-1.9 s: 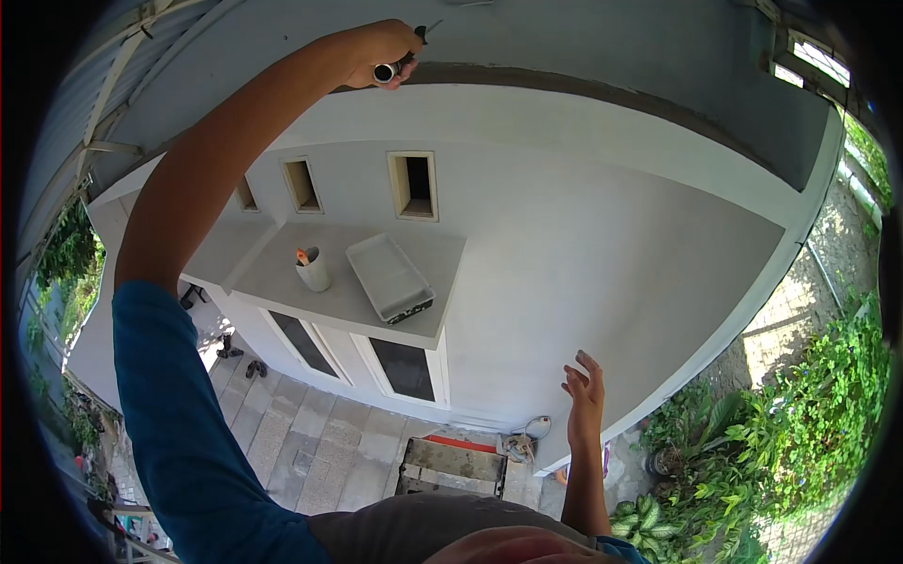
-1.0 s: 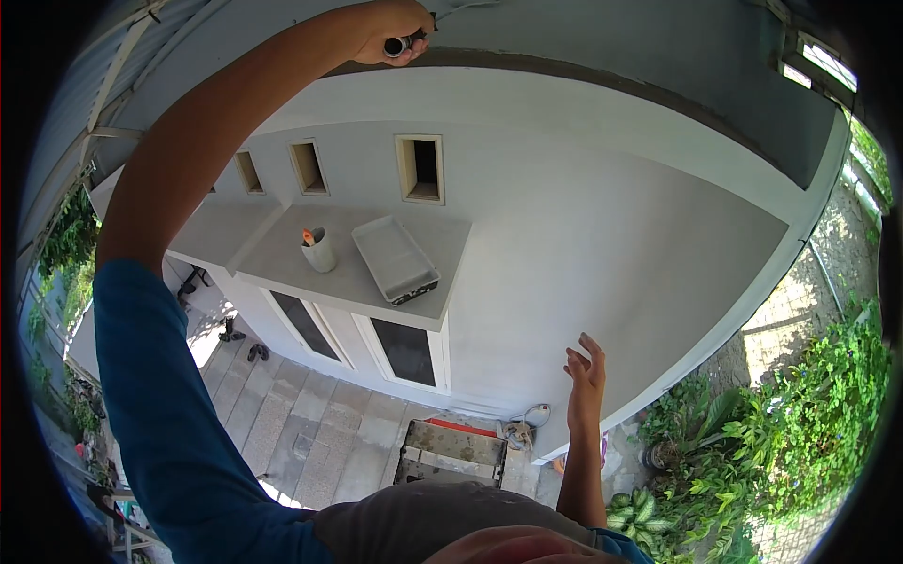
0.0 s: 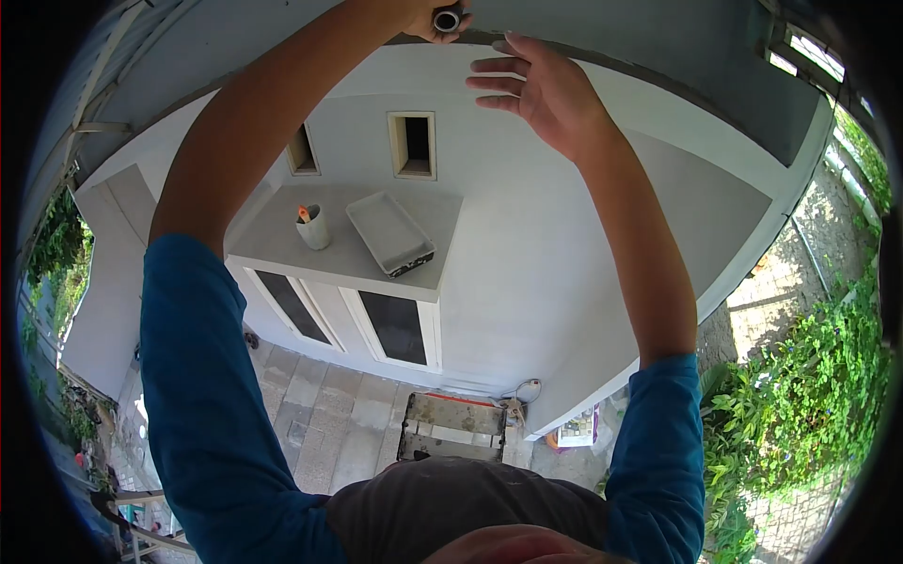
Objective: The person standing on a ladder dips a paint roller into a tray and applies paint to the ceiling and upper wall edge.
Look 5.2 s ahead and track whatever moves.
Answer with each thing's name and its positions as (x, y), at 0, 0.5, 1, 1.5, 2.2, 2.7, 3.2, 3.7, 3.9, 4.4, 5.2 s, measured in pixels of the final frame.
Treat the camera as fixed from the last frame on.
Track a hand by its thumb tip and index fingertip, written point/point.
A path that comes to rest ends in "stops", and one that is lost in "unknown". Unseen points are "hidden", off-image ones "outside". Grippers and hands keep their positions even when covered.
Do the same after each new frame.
small paint roller with black handle: (453, 21) (512, 18) (509, 35) (520, 37) outside (518, 13) (510, 34) (532, 40) (534, 33) (523, 28) (523, 16)
left hand: (463, 4)/(465, 8) outside/(486, 11) (476, 342)/(482, 340) (456, 416)/(456, 398) (454, 400)/(451, 398) (474, 320)/(479, 317) (477, 328)/(482, 328) (471, 325)/(478, 324) (472, 330)/(480, 329) (470, 327)/(476, 326) (463, 326)/(470, 324)
right hand: (511, 38)/(492, 50) (486, 1)/(486, 9) (507, 46)/(509, 49) (516, 42)/(521, 46) outside outside/(505, 0) (511, 38)/(514, 40) (538, 46)/(539, 48) (538, 46)/(539, 47) (528, 32)/(531, 38) (501, 1)/(505, 9)

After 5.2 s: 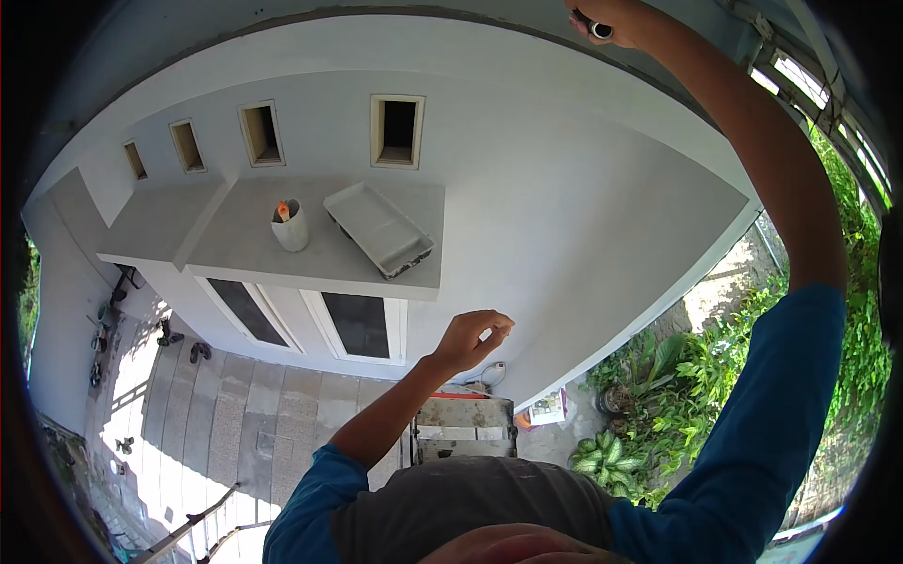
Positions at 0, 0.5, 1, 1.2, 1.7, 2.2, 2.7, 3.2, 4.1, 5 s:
small paint roller with black handle: (587, 21) (572, 20) (533, 21) (530, 29) outside outside outside (436, 23) outside (532, 0)
left hand: (505, 329)/(509, 326) (501, 330)/(505, 327) (501, 334)/(505, 329) (492, 333)/(497, 329) (462, 288)/(467, 281) (460, 243)/(466, 233) (436, 62)/(440, 37) (457, 39)/(433, 4) outside (473, 159)/(468, 129)
right hand: (567, 0)/(571, 9) (560, 9)/(560, 14) (526, 26)/(526, 30) (523, 24)/(523, 27) outside outside outside (428, 5)/(418, 12) outside outside

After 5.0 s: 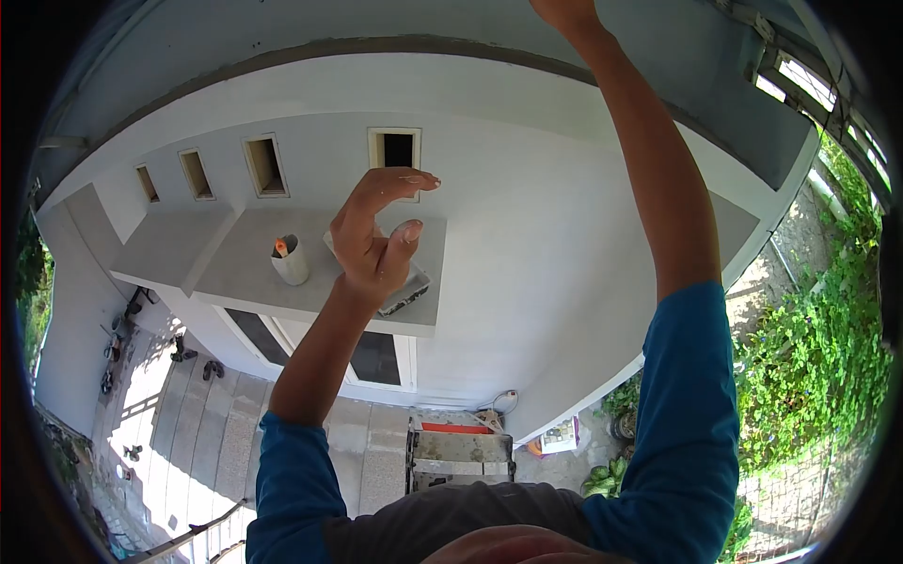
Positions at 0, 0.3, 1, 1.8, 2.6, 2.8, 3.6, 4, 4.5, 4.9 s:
small paint roller with black handle: (497, 24) (514, 37) (564, 18) hidden (475, 18) (476, 42) outside (444, 17) (418, 27) (398, 37)
left hand: (424, 215)/(417, 182) (419, 256)/(416, 230) (420, 268)/(420, 244) (472, 309)/(467, 293) (449, 322)/(437, 304) (444, 323)/(433, 305) (432, 320)/(422, 301) (420, 319)/(409, 304) (413, 316)/(403, 301) (420, 316)/(412, 303)
right hand: outside (492, 35)/(498, 32) (542, 4)/(552, 5) outside (457, 16)/(463, 14) (451, 45)/(458, 41) outside (426, 19)/(428, 18) outside (382, 39)/(385, 38)

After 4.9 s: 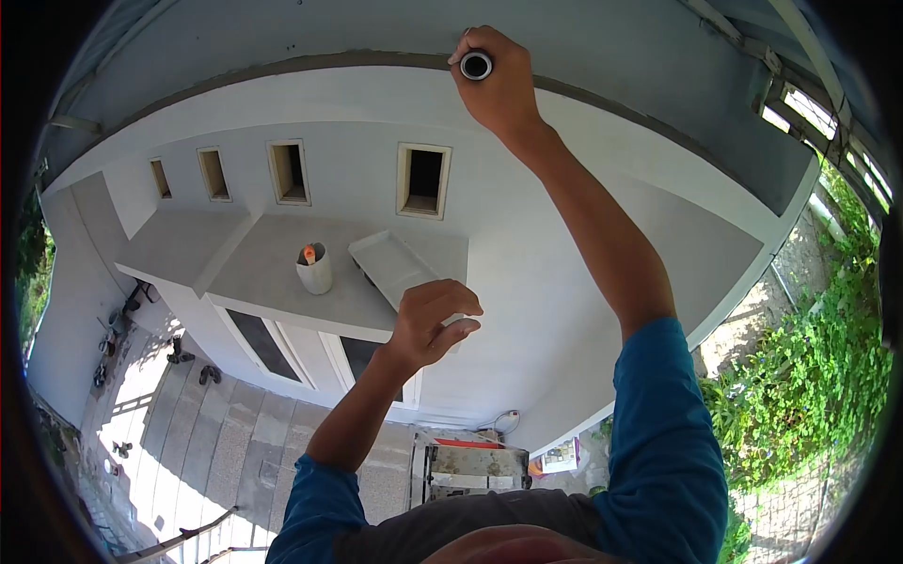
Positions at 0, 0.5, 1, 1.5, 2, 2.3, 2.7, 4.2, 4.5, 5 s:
small paint roller with black handle: (474, 59) (477, 64) (614, 74) (624, 94) (606, 104) (574, 99) (577, 90) outside (477, 74) outside
left hand: (483, 325)/(473, 313) (487, 330)/(483, 321) (501, 325)/(497, 316) (510, 324)/(507, 316) (512, 326)/(504, 318) (507, 325)/(499, 317) (500, 323)/(496, 316) (455, 310)/(457, 304) stops
right hand: (457, 58)/(464, 58) (466, 63)/(469, 62) (592, 69)/(607, 70) (609, 91)/(615, 93) (590, 102)/(600, 103) (561, 92)/(568, 93) (560, 85)/(567, 87) outside (465, 71)/(467, 71) (450, 3)/outside

